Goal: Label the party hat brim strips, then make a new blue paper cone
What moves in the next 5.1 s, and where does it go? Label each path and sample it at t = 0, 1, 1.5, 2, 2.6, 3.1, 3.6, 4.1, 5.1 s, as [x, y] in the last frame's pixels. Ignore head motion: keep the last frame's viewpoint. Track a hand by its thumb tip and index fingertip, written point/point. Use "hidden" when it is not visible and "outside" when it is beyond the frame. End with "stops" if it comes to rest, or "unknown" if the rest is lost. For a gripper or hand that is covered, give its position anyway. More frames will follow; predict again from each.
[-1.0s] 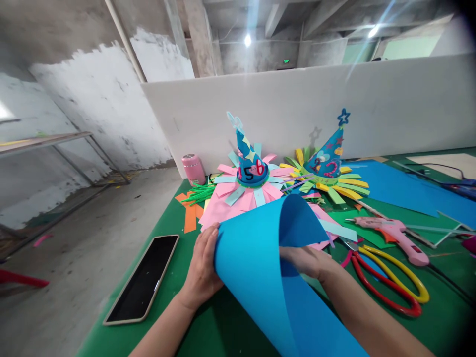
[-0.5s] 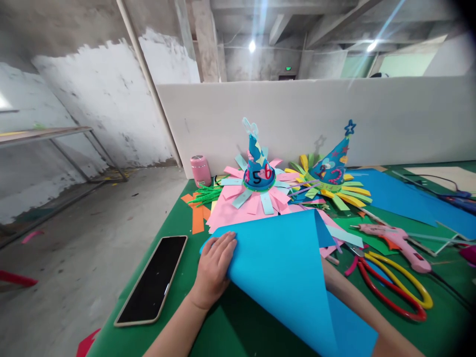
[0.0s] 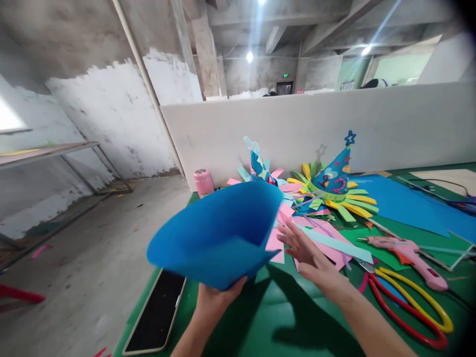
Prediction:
blue paper sheet: [219, 236] [239, 238] [234, 251] [238, 323] [236, 289] [252, 296] [251, 299] [258, 314] [244, 290]
left hand: [244, 271]/[227, 247] [250, 265]/[233, 252] [150, 282]/[183, 247] unknown
right hand: [298, 263]/[287, 222] [273, 260]/[273, 255] [291, 268]/[290, 249] [304, 276]/[296, 263] [322, 274]/[318, 278] [290, 237]/[283, 223] [288, 238]/[280, 229] [295, 237]/[290, 231] [307, 253]/[300, 236]

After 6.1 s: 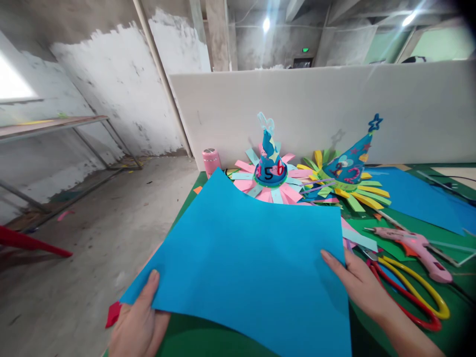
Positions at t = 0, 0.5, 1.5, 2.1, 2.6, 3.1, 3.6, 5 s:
blue paper sheet: [249, 263] [259, 288] outside [377, 255] [376, 224] [328, 215] [292, 196] [204, 184]
left hand: [159, 272]/[158, 257] [196, 270]/[197, 243] [304, 265]/[299, 279] [261, 216]/[266, 191] [285, 271]/[289, 244] [270, 281]/[272, 265] [273, 254]/[264, 242] [239, 232]/[231, 232]
right hand: [323, 254]/[311, 240] [315, 269]/[292, 245] [312, 267]/[292, 267] [351, 209]/[340, 205] unknown

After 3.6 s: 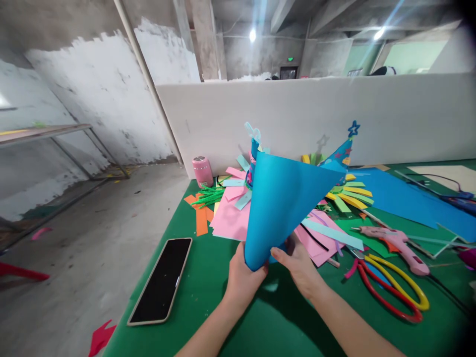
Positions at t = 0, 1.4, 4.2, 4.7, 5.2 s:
blue paper sheet: [281, 203] [194, 194] [193, 195] [189, 192] [172, 192]
blue numbered party hat with pink and pale blue brim strips: [253, 164] [253, 164] [400, 193] [394, 193] [394, 193]
wide pink paper strip: hidden hidden [394, 292] [401, 294] [365, 281]
left hand: [265, 263]/[257, 250] [231, 242]/[224, 242] [230, 242]/[223, 244] [232, 242]/[226, 247] [222, 238]/[217, 244]
right hand: [275, 251]/[274, 225] [258, 174]/[274, 150] [401, 175]/[442, 165] [379, 307]/[359, 290] [349, 258]/[354, 262]

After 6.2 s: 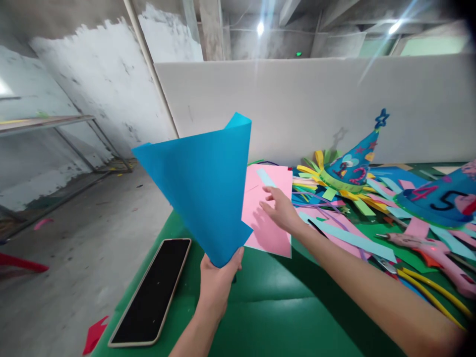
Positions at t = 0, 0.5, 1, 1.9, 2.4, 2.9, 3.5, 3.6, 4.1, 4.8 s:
blue paper sheet: [207, 188] [242, 196] [243, 203] [230, 185] [222, 179] [259, 193] [235, 215] [232, 218] [217, 212] [265, 204]
left hand: [243, 249]/[234, 258] [264, 263]/[255, 269] [265, 266]/[267, 261] [244, 251]/[231, 243] [240, 247]/[228, 245] [252, 256]/[222, 236] [248, 260]/[246, 241] [244, 255]/[241, 240] [241, 248]/[236, 236] [271, 290]/[253, 242]
right hand: [262, 203]/[262, 191] [310, 230]/[300, 226] [274, 253]/[269, 249] [255, 269]/[250, 267] [246, 276]/[240, 267] [240, 264]/[247, 237] [258, 269]/[246, 250] [251, 266]/[242, 255] [263, 261]/[264, 238] [260, 286]/[259, 237]

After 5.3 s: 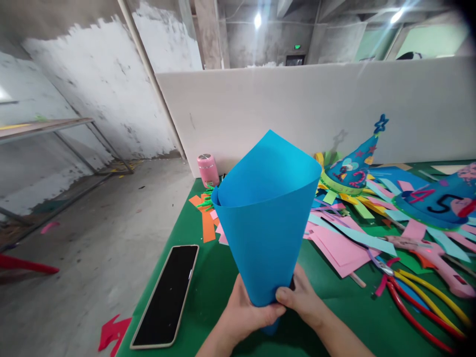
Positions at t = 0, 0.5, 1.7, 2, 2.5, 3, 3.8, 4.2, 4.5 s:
blue paper sheet: [266, 223] [272, 235] [261, 233] [250, 229] [260, 225] [260, 231] [271, 224] [276, 217] [271, 216]
left hand: [284, 306]/[275, 272] [282, 334]/[288, 279] [262, 281]/[277, 279] [269, 268]/[264, 262] [281, 277]/[268, 262] [277, 283]/[281, 280] [277, 277]/[284, 280] [280, 277]/[266, 259] [276, 277]/[268, 269]
right hand: [280, 293]/[267, 256] [284, 314]/[260, 266] [265, 256]/[249, 252] [265, 256]/[254, 234] [264, 264]/[250, 242] [265, 255]/[252, 261] [267, 243]/[262, 240] [267, 243]/[264, 227] [265, 247]/[262, 230]

